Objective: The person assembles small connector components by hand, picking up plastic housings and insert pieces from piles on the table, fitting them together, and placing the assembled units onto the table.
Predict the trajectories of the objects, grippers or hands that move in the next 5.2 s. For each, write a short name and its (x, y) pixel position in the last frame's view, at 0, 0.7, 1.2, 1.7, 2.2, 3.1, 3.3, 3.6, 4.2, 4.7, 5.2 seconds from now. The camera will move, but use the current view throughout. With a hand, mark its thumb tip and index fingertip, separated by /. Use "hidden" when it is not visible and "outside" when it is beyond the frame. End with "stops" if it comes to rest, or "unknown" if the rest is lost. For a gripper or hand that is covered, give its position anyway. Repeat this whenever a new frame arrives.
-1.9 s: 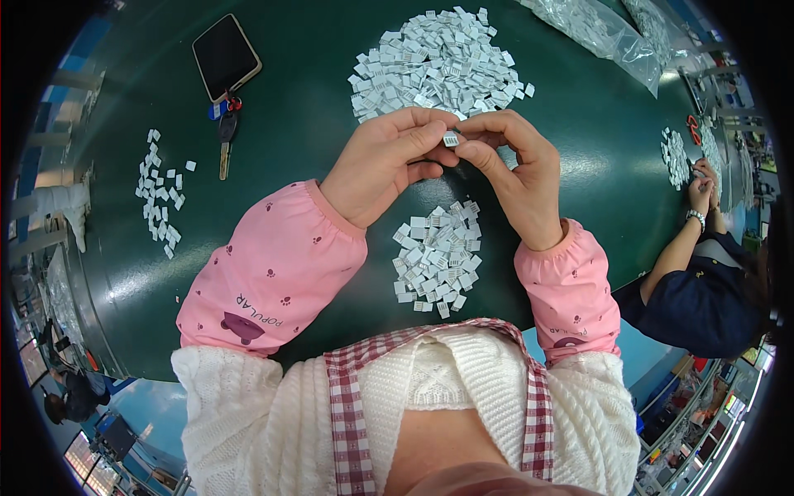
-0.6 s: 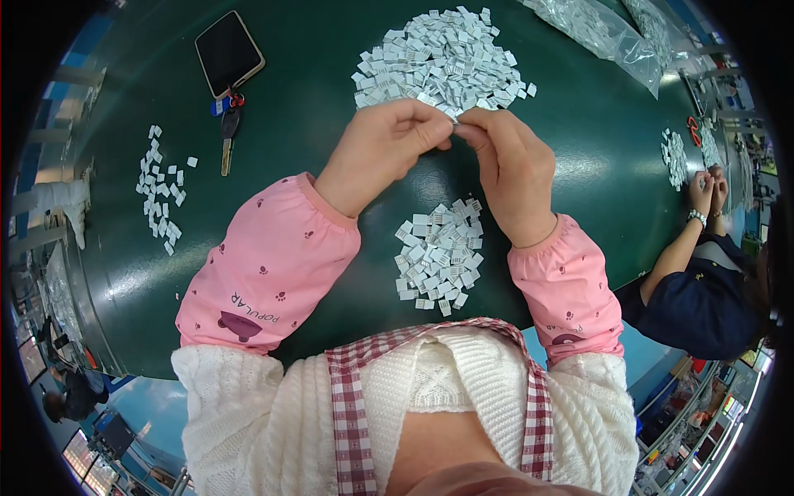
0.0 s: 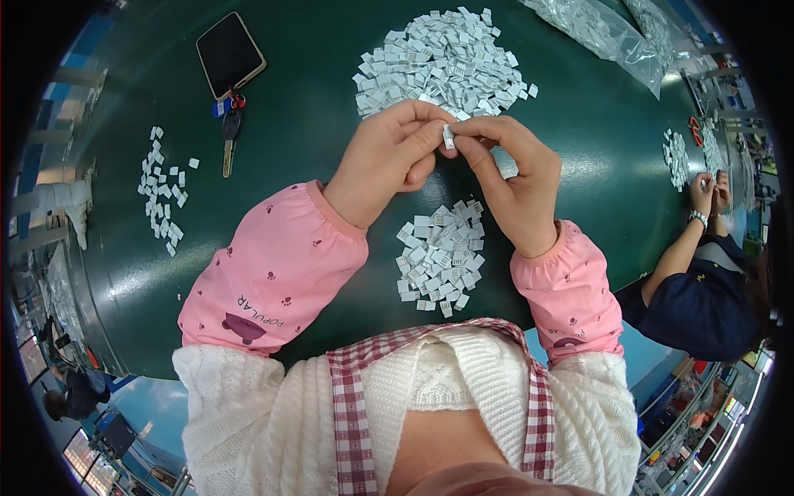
small white connector: (448, 136) (447, 130) (442, 146) (448, 137) (457, 154) (444, 156) (443, 157) (443, 154) hidden hidden hidden
small white connector: (532, 91) (532, 91) (532, 91) (532, 91) (532, 91) (532, 91) (533, 92) (523, 101) (497, 125) (460, 150) (452, 155)
handful of white connectors: hidden hidden hidden hidden hidden hidden hidden hidden (419, 178) (417, 174) (424, 162)
left hand: (442, 133)/(453, 121) (438, 131)/(461, 128) (442, 120)/(459, 132) (441, 122)/(452, 128) (451, 140)/(465, 131) (443, 141)/(456, 132) (446, 144)/(455, 134) (444, 139)/(457, 136) (451, 142)/(460, 153) (451, 133)/(457, 148) (449, 135)/(445, 153)
right hand: (462, 150)/(459, 138) (471, 146)/(467, 136) (463, 149)/(465, 137) (462, 149)/(464, 138) (469, 142)/(461, 150) (477, 138)/(470, 138) (527, 100)/(527, 91) (528, 108)/(528, 94) (513, 122)/(498, 115) (469, 162)/(466, 147) (460, 169)/(462, 160)

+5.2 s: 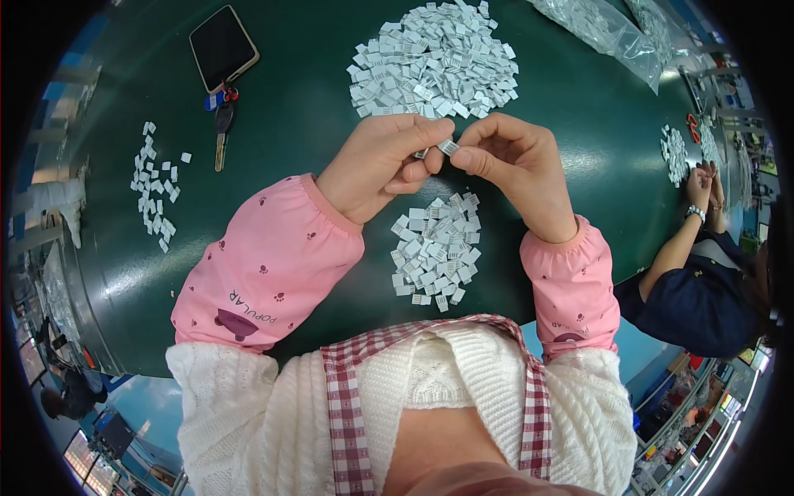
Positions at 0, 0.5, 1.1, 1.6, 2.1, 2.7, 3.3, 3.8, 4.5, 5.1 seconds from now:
small white connector: hidden hidden (499, 98) (457, 133) (457, 137) (465, 137) (473, 151) hidden hidden hidden
handful of white connectors: (419, 154) (407, 154) (409, 153) hidden hidden hidden (419, 173) (416, 163) (419, 173) (422, 180)
left hand: (445, 126)/(441, 144) (432, 112)/(425, 145) (434, 112)/(437, 141) (446, 122)/(455, 124) unknown
right hand: (456, 162)/(458, 152) (501, 129)/(503, 121) (512, 105)/(512, 96) (473, 140)/(464, 140) (469, 139)/(459, 140) (477, 135)/(467, 138) (476, 138)/(463, 147) (512, 118)/(506, 111) (475, 144)/(465, 133) (475, 146)/(465, 128)

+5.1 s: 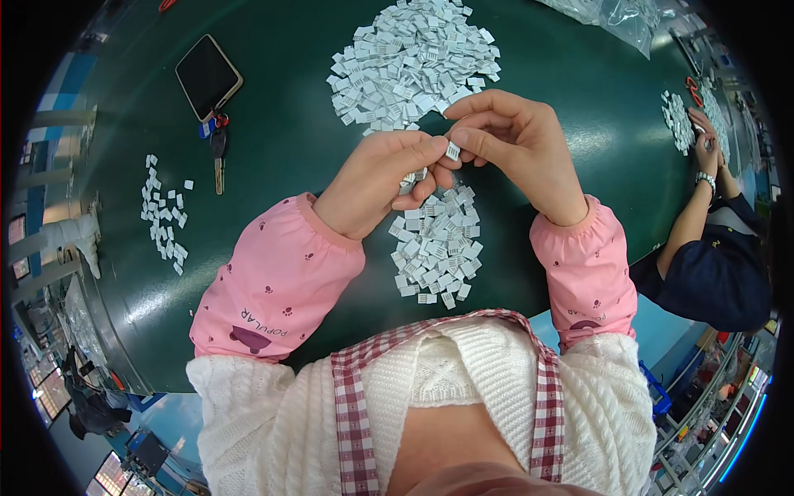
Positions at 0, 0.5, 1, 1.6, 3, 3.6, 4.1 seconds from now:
small white connector: hidden hidden hidden (479, 97) (430, 133) hidden hidden
handful of white connectors: (412, 180) (413, 178) (415, 177) (406, 173) (397, 156) (380, 141) (397, 156)
left hand: (442, 144)/(452, 165) (440, 143)/(453, 168) (442, 142)/(455, 166) (426, 139)/(451, 147) (417, 120)/(426, 142) (381, 103)/(401, 126) (413, 113)/(431, 132)
right hand: (460, 138)/(448, 121) (457, 139)/(447, 118) (456, 141)/(444, 121) (494, 105)/(490, 92) (442, 145)/(446, 136) (474, 119)/(475, 107) (470, 109)/(464, 100)

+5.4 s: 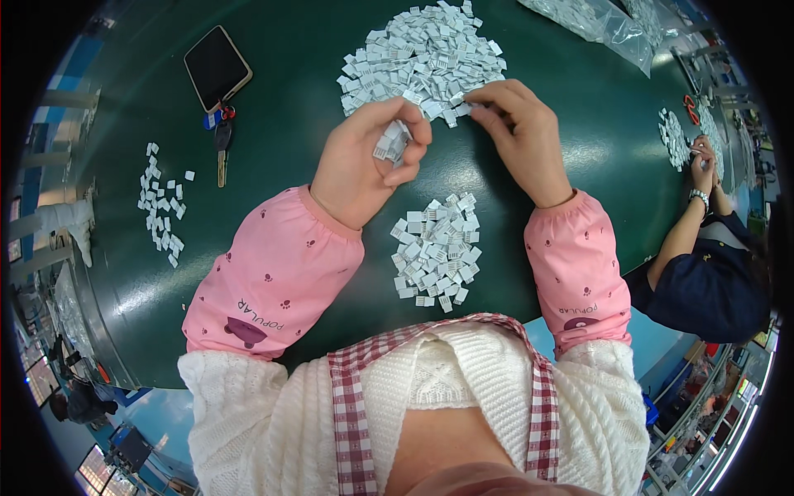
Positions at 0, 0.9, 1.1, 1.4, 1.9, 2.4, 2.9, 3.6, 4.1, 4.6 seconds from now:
small white connector: hidden (468, 113) (459, 120) (443, 133) (442, 135) hidden hidden hidden hidden hidden
small white connector: hidden hidden hidden hidden hidden (478, 105) (478, 109) (451, 124) (452, 133) (431, 138)
handful of white connectors: (392, 143) (394, 151) (398, 156) (399, 157) (402, 159) (408, 163) (403, 157) hidden hidden (406, 157)
left hand: (398, 102)/(419, 114) (413, 114)/(427, 127) (422, 116)/(431, 126) (424, 123)/(431, 134) (425, 127)/(432, 137) (429, 127)/(438, 140) (424, 124)/(431, 141) (432, 130)/(441, 139) (438, 135)/(444, 146) (422, 122)/(439, 132)
right hand: (478, 112)/(472, 101) (474, 107)/(472, 102) (466, 126)/(465, 125) (457, 137)/(453, 146) (456, 135)/(451, 147) (453, 145)/(448, 154) (487, 116)/(483, 102) (467, 129)/(450, 120) (461, 134)/(444, 124) (497, 128)/(485, 114)

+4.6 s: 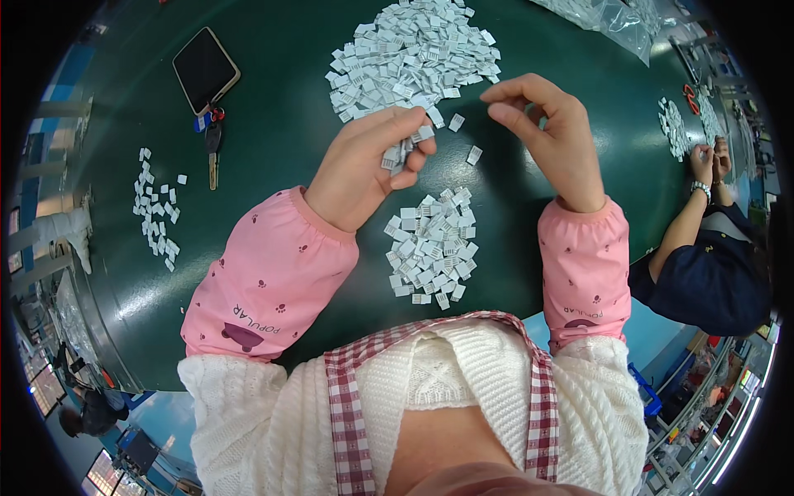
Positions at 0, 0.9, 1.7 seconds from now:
small white connector: (474, 155) (449, 144) hidden
left hand: (414, 116)/(431, 126) (435, 140)/(436, 146) (394, 104)/(408, 125)
right hand: (491, 120)/(479, 105) (462, 141)/(460, 131) (480, 113)/(479, 109)

